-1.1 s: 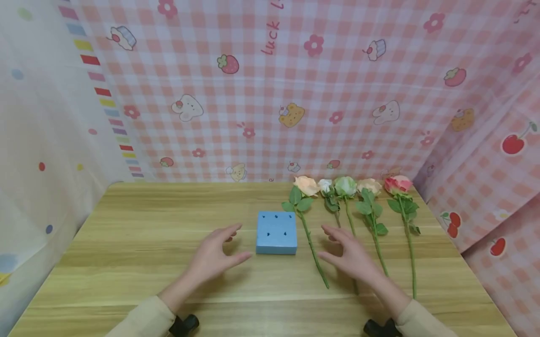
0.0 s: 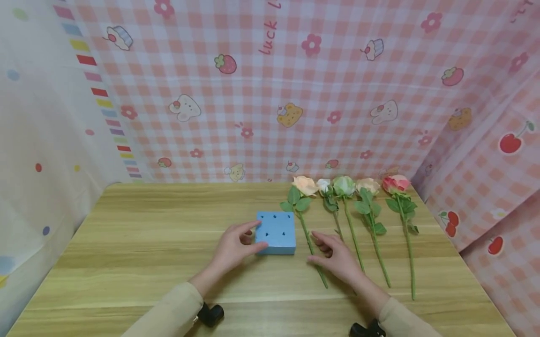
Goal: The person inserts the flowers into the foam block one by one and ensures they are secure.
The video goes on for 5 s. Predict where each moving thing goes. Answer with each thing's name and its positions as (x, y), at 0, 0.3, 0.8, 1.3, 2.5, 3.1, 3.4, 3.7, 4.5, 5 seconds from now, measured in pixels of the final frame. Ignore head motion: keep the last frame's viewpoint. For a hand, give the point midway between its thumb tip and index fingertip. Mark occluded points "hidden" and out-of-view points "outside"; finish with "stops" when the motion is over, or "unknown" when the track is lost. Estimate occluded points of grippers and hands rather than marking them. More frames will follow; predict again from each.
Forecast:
peach rose: (301, 215) (301, 215) (301, 215) (301, 215) (303, 180) (285, 150) (276, 146) (266, 145) (255, 153) (254, 159)
right hand: (307, 241) (307, 242) (306, 243) (307, 245) (311, 222) (287, 202) (278, 198) (268, 194) (260, 195) (260, 200)

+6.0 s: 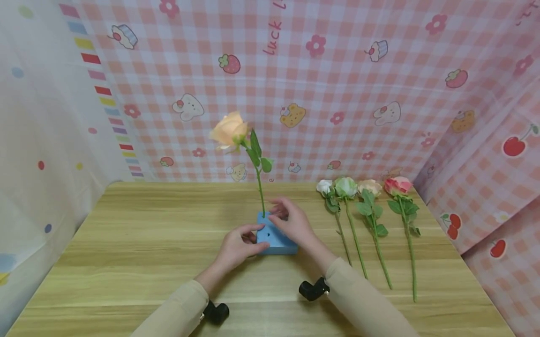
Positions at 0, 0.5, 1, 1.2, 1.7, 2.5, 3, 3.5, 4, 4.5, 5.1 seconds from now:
pale peach rose: (374, 224) (374, 224) (374, 224) (374, 224) (374, 224) (374, 224) (374, 224) (373, 224) (380, 213) (367, 192) (339, 173)
right hand: (268, 207) (291, 215) (330, 224) (346, 225) (380, 229) (376, 239) (374, 241) (371, 244) (374, 239) (356, 222) (325, 209)

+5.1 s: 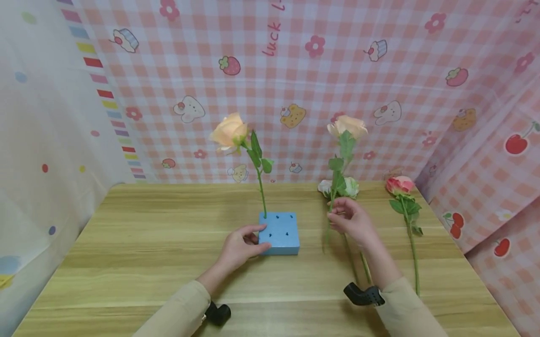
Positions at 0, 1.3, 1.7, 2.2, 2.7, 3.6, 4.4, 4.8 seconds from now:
pale peach rose: (339, 172) (292, 155) (287, 157) (285, 161) (289, 167) stops
right hand: (326, 209) (281, 194) (278, 195) (277, 199) (278, 204) (279, 208) (296, 224) (321, 233)

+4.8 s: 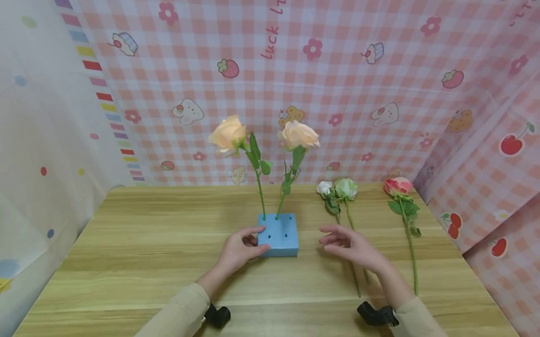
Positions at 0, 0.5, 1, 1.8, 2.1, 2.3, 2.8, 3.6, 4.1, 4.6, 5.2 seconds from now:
pink-red rose: (406, 225) (406, 225) (406, 225) (406, 225) (406, 225) (406, 225) (406, 225) (406, 226) (407, 226) (392, 203) (370, 165)
right hand: (320, 234) (363, 237) (400, 242) (409, 247) (412, 249) (411, 249) (406, 251) (407, 253) (401, 250) (386, 231) (348, 210)

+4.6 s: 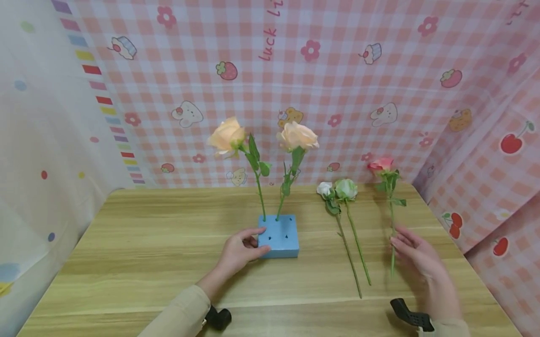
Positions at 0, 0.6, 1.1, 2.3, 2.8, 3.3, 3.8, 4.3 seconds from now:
pink-red rose: (391, 203) (370, 166) (334, 159) (309, 145) (305, 148) (302, 158) stops
right hand: (387, 231) (348, 210) (317, 202) (294, 189) (291, 194) (289, 203) (298, 209) (320, 217)

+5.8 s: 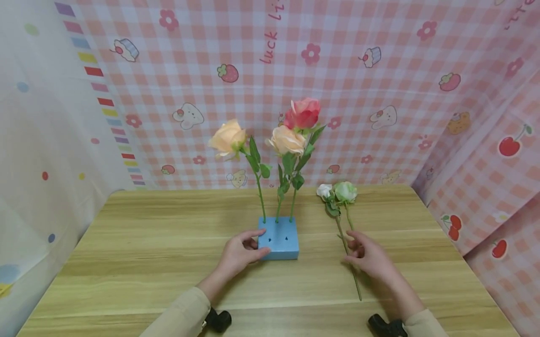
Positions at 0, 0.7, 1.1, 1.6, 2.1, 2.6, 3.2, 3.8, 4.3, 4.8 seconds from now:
white rose: (339, 227) (338, 228) (329, 228) (335, 204) (338, 179) (331, 168) (293, 177) (273, 180) (263, 187) (265, 190)
right hand: (339, 241) (339, 245) (336, 246) (335, 231) (331, 216) (316, 211) (282, 214) (268, 214) (266, 219) (267, 223)

